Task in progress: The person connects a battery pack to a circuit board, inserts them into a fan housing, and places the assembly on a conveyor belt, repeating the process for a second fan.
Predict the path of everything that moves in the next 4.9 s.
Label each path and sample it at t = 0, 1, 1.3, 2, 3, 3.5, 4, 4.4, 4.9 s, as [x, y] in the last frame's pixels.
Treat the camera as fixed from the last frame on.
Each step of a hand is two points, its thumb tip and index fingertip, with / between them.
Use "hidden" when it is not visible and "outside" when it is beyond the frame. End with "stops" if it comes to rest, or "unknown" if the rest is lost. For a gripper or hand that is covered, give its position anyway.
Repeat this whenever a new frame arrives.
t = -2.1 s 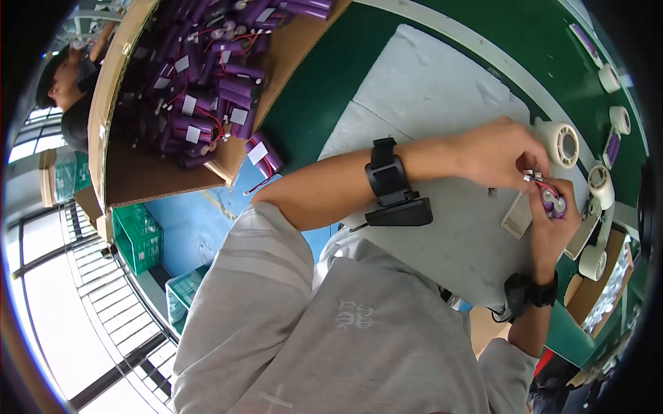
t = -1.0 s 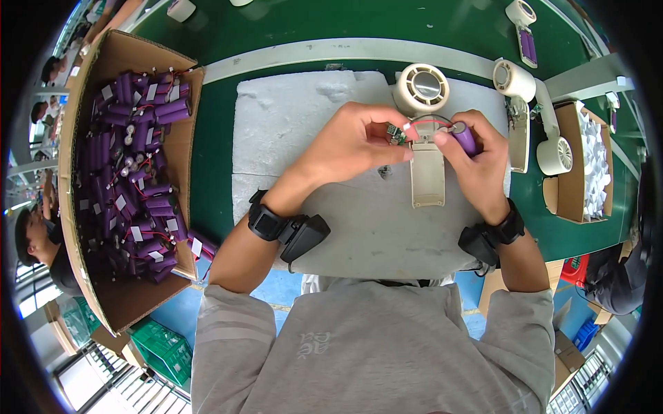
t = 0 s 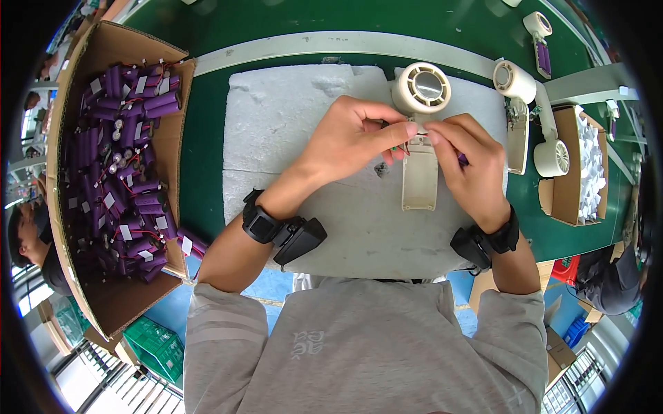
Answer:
purple battery pack with wires: [462, 158] [459, 163] [456, 165] [459, 162] [453, 150] [456, 157] [453, 162] [454, 159] [438, 163]
small green circuit board: hidden [398, 131] [398, 126] [415, 123] [424, 133] [411, 139] [412, 141] [413, 135] [414, 145]
left hand: [415, 131]/[415, 135] [407, 157]/[413, 134] [404, 148]/[408, 122] [403, 144]/[420, 114] [404, 145]/[413, 125] [409, 159]/[414, 129] [404, 160]/[412, 131] [408, 152]/[417, 126] [399, 143]/[415, 133]
right hand: [431, 137]/[429, 128] [426, 150]/[424, 138] [426, 147]/[423, 135] [424, 147]/[427, 134] [419, 142]/[424, 113] [427, 146]/[427, 128] [426, 148]/[427, 134] [429, 145]/[432, 130] [419, 169]/[433, 154]

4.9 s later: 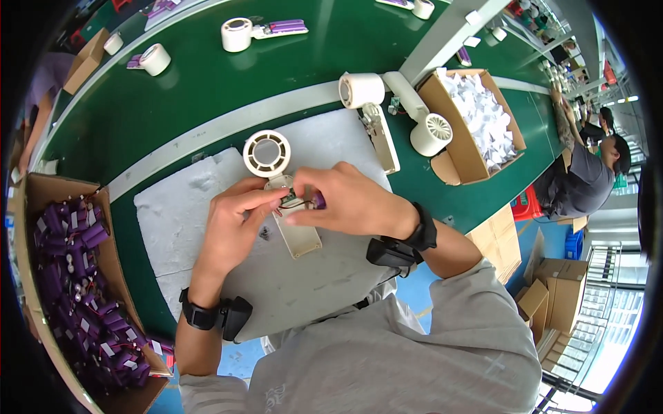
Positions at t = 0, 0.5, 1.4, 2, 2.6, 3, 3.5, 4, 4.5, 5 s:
cream handheld fan housing: [282, 191] [265, 182] [263, 186] [267, 182] [261, 186] [263, 186] [265, 187] [263, 188] [260, 188] [254, 185]
purple battery pack with wires: [318, 201] [303, 193] [315, 188] [323, 181] [312, 184] [320, 214] [313, 221] [284, 227] [281, 223] [273, 218]
small green circuit board: [288, 197] [268, 188] [271, 186] [275, 180] [270, 183] [274, 183] [275, 185] [275, 185] [277, 186] [271, 187]
left hand: [274, 201]/[283, 187] [256, 202]/[268, 178] [266, 200]/[275, 177] [272, 197]/[280, 172] [270, 198]/[276, 175] [271, 199]/[275, 175] [270, 201]/[271, 178] [265, 200]/[274, 179] [269, 201]/[278, 180] [278, 215]/[277, 180]
right hand: [301, 215]/[309, 196] [319, 203]/[315, 188] [334, 190]/[330, 182] [342, 175]/[336, 169] [329, 186]/[302, 159] [332, 232]/[292, 189] [339, 247]/[288, 187] [307, 247]/[275, 205] [308, 244]/[289, 217] [301, 239]/[281, 194]

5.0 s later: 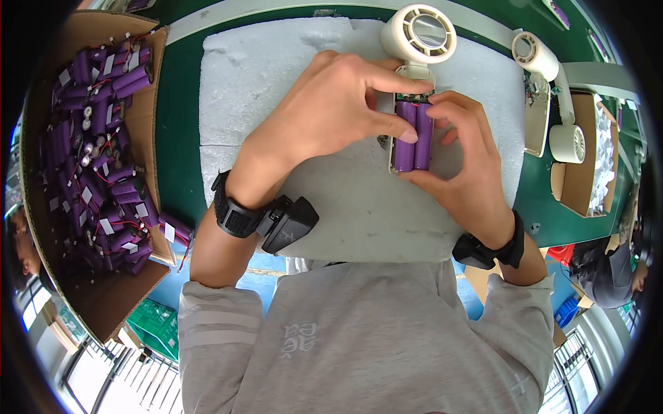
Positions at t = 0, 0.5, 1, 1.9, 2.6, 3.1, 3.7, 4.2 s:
cream handheld fan housing: [416, 85] [413, 98] outside stops
purple battery pack with wires: [412, 136] [412, 145] outside stops
cream handheld fan housing: [537, 86] [537, 86] [537, 86] [537, 86] [467, 101] [426, 109] [435, 117] [435, 117]
purple battery pack with wires: [176, 231] [176, 231] [176, 231] [600, 118] [526, 124] [465, 135] [471, 135] [473, 150]
small green circuit board: hidden hidden hidden hidden [465, 95] [406, 95] [378, 106] [397, 108]
left hand: [405, 132]/[423, 92] [414, 137]/[430, 95] [399, 66]/[394, 53] [406, 86]/[409, 84] [432, 117]/[430, 85] [422, 126]/[414, 80] [371, 112]/[396, 105] [399, 126]/[410, 114]
right hand: [411, 170]/[426, 112] [417, 169]/[420, 110] [210, 198]/[167, 183] unknown

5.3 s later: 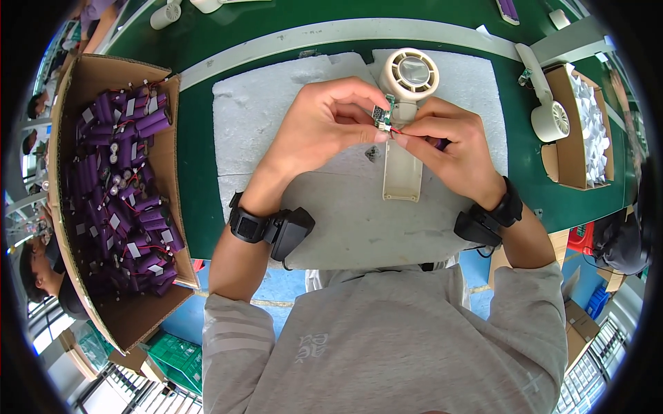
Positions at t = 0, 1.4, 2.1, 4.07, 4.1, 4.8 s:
cream handheld fan housing: [406, 120] [406, 120] [406, 120] [387, 105] stops
purple battery pack with wires: [440, 142] [446, 135] [451, 142] [439, 126] [439, 127] [427, 129]
small green circuit board: [383, 116] [412, 113] [411, 128] [389, 111] stops
left hand: [382, 136]/[387, 110] [388, 131]/[397, 110] [390, 135]/[401, 118] [367, 117]/[394, 96] [369, 118]/[395, 97] [371, 123]/[394, 102]
right hand: [403, 141]/[402, 134] [409, 124]/[412, 94] [418, 136]/[420, 116] [441, 145]/[429, 110] [444, 141]/[434, 110] [446, 141]/[447, 137]

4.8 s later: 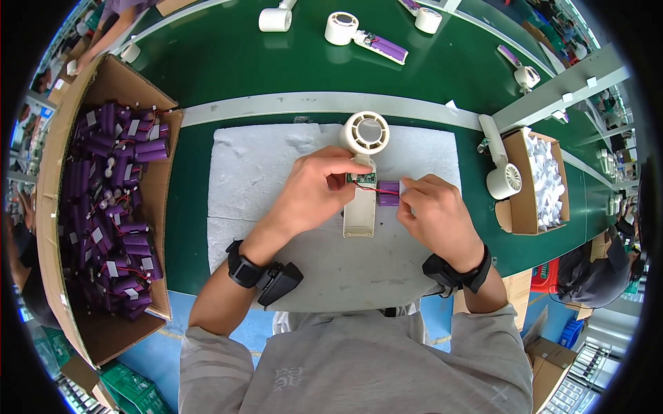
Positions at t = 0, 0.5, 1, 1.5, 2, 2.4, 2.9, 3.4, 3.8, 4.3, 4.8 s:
cream handheld fan housing: [363, 173] [362, 173] [362, 174] [360, 173] [367, 177] [371, 174] [370, 180] [365, 184] [362, 183] [355, 183] [346, 187]
purple battery pack with wires: [394, 194] [392, 193] [396, 190] [397, 191] [395, 226] [406, 211] [405, 220] [371, 230] [364, 224] [362, 220] [353, 216]
small green circuit board: [362, 178] [361, 177] [362, 177] [358, 176] [354, 185] [369, 182] [369, 186] stops
left hand: [347, 187]/[368, 170] [347, 185]/[370, 169] [349, 186]/[370, 169] [348, 184]/[367, 166] [342, 195]/[358, 174] [360, 191]/[368, 172] [356, 197]/[371, 179] [355, 195]/[370, 181] [355, 194]/[370, 180] [363, 195]/[375, 180] [361, 216]/[375, 184]
right hand: [409, 204]/[410, 201] [407, 202]/[412, 199] [421, 193]/[424, 183] [419, 199]/[420, 161] [389, 244]/[359, 193] [416, 255]/[378, 184] [414, 258]/[385, 190] [378, 254]/[369, 207] [370, 251]/[367, 210] [373, 248]/[377, 226] [370, 245]/[378, 206]

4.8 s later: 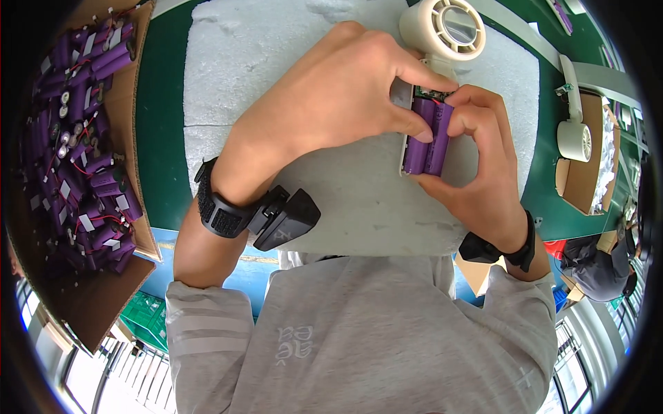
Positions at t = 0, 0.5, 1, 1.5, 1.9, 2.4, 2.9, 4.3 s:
cream handheld fan housing: [434, 86] [430, 75] [458, 100] [432, 91] hidden hidden hidden hidden
purple battery pack with wires: [428, 137] [424, 134] [437, 158] [418, 160] hidden hidden hidden hidden
left hand: [417, 130]/[445, 89] [419, 126]/[451, 84] [419, 132]/[440, 89] [419, 113]/[449, 71] [390, 41]/outside [340, 6]/outside [134, 154]/[105, 141] outside
right hand: [419, 170]/[448, 122] [425, 183]/[453, 156] [417, 170]/[432, 106] [421, 164]/[434, 97] [506, 21]/outside [541, 73]/[556, 57] [539, 58]/[549, 39] [430, 100]/[424, 99]

